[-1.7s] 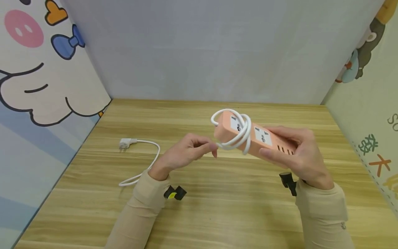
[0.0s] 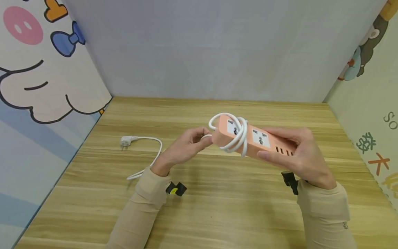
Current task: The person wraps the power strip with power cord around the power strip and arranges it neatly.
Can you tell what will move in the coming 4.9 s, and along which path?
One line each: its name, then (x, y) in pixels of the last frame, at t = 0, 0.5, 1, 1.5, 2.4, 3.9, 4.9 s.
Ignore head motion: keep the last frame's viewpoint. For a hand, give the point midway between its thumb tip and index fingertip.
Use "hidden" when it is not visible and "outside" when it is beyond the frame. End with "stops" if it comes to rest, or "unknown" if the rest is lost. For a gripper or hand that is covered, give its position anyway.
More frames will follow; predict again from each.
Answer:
peach power strip with white cord: (255, 141) (254, 143) (252, 147) (248, 151) (242, 159) (234, 163) (238, 148)
left hand: (210, 140) (209, 139) (206, 141) (199, 138) (197, 132) (204, 140) (212, 153)
right hand: (252, 142) (251, 145) (250, 150) (245, 154) (237, 163) (230, 168) (234, 155)

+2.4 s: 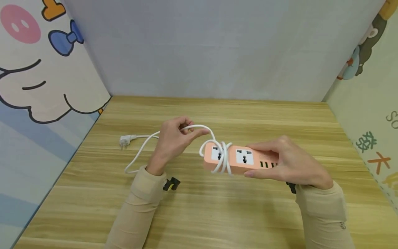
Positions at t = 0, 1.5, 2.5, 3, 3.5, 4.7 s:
peach power strip with white cord: (243, 159) (235, 163) (238, 149) (238, 146) (242, 139) (249, 136)
left hand: (198, 132) (205, 141) (214, 154) (215, 154) (221, 154) (219, 150)
right hand: (238, 163) (231, 168) (235, 155) (234, 150) (238, 143) (245, 139)

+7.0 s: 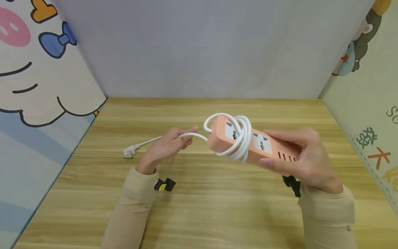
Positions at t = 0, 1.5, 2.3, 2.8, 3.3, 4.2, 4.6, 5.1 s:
peach power strip with white cord: (256, 145) (235, 178) (234, 187) (237, 190) (236, 182) (236, 169) (238, 163) (243, 153)
left hand: (188, 137) (188, 135) (190, 135) (191, 137) (193, 135) (192, 135) (195, 141) (202, 149)
right hand: (252, 147) (231, 179) (231, 190) (237, 194) (235, 187) (237, 176) (239, 170) (241, 161)

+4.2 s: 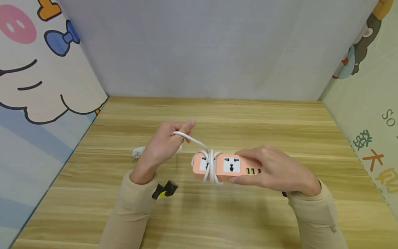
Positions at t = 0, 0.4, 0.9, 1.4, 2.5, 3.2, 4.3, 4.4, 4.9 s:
peach power strip with white cord: (231, 167) (232, 161) (238, 152) (238, 146) (240, 141) (239, 144) (234, 166) stops
left hand: (190, 132) (193, 138) (198, 146) (211, 157) (226, 181) (230, 185) unknown
right hand: (230, 174) (234, 168) (236, 159) (237, 153) (237, 147) (237, 149) (232, 170) stops

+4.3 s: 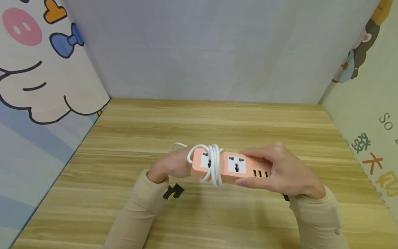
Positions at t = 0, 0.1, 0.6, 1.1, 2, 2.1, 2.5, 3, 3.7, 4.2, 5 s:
peach power strip with white cord: (234, 167) (235, 168) (235, 169) (234, 172) (237, 189) (236, 189) (239, 189) (246, 192) (246, 207) (244, 204) (251, 165)
right hand: (232, 171) (232, 171) (232, 174) (230, 174) (234, 190) (233, 192) (236, 192) (244, 195) (245, 208) (245, 207) (247, 172)

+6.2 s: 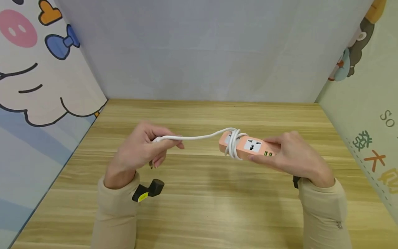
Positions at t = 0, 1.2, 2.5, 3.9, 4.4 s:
peach power strip with white cord: (251, 147) (249, 129) (249, 129) (237, 149) (236, 153)
left hand: (179, 143) (202, 163) (225, 189) (220, 147) (211, 144)
right hand: (250, 156) (244, 138) (245, 135) (233, 153) (233, 158)

